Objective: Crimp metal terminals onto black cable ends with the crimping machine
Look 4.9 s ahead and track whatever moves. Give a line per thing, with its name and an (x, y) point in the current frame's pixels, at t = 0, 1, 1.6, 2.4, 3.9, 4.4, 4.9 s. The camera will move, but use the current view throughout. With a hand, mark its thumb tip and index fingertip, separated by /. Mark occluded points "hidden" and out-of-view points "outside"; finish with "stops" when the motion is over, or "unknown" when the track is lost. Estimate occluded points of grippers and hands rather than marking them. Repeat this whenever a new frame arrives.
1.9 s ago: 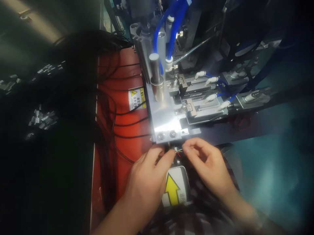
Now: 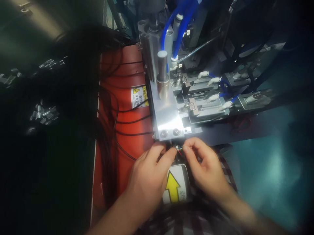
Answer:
right hand: (185, 147)/(184, 153) (184, 146)/(182, 151) (183, 145)/(183, 152) (181, 148)/(183, 155) (183, 148)/(183, 153) (182, 147)/(182, 154) (181, 151)/(183, 158)

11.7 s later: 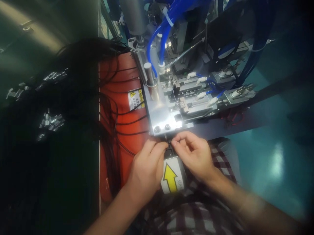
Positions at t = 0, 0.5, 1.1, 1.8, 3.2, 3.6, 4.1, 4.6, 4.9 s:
left hand: (161, 150)/(169, 147) (160, 151)/(169, 147) (160, 155)/(171, 144) (158, 153)/(170, 146) (154, 153)/(164, 149) (154, 152)/(164, 149) (155, 153)/(164, 150) (157, 154)/(163, 150) (153, 155)/(163, 151)
right hand: (174, 142)/(174, 145) (173, 140)/(179, 147) (180, 137)/(181, 149) (178, 141)/(179, 149) (179, 140)/(181, 149) (176, 142)/(178, 147) (181, 141)/(180, 147) (176, 140)/(178, 147) (175, 140)/(177, 147)

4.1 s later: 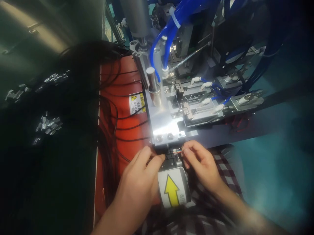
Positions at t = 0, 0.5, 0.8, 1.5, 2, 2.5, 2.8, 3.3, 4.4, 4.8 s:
black cable with stripped wires: (172, 153) (170, 153) (169, 154) (171, 154) (148, 164) (146, 162) (147, 163) (147, 161) (135, 142) (136, 142)
left hand: (156, 163)/(166, 159) (158, 165)/(165, 159) (154, 165)/(164, 160) (159, 164)/(172, 157) (122, 170)/(129, 171) (123, 171)/(131, 166) (119, 182)/(130, 166) (118, 181)/(129, 165) (117, 160)/(127, 143) (117, 159)/(128, 144)
right hand: (184, 150)/(183, 156) (179, 149)/(181, 156) (177, 148)/(180, 156) (176, 154)/(181, 157) (176, 153)/(178, 155) (176, 152)/(177, 153) (181, 153)/(180, 157) (187, 149)/(192, 161) (201, 190)/(206, 197) (196, 198)/(203, 207)

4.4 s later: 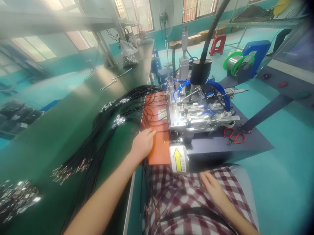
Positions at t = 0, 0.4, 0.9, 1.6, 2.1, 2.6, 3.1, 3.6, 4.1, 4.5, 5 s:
black cable with stripped wires: hidden hidden (158, 197) (166, 165) (172, 159) (181, 155) (183, 158) (182, 145) (179, 141) (177, 138) (176, 138)
left hand: (151, 137)/(155, 132) (151, 136)/(156, 132) (153, 136)/(158, 133) (154, 134)/(158, 133) (154, 133)/(158, 132) (182, 166)/(187, 158) (182, 161)/(184, 165) (183, 147)/(184, 150) (180, 142)/(181, 145) (179, 139)/(178, 145) (178, 138)/(178, 143)
right hand: (200, 173)/(205, 184) (196, 181)/(201, 191) (164, 199)/(165, 201) (183, 186)/(176, 185) (191, 167)/(184, 169) (188, 160)/(183, 157) (186, 157)/(186, 160) (186, 145)/(185, 146) (184, 139)/(183, 143) (184, 139)/(179, 133) (186, 138)/(181, 134)

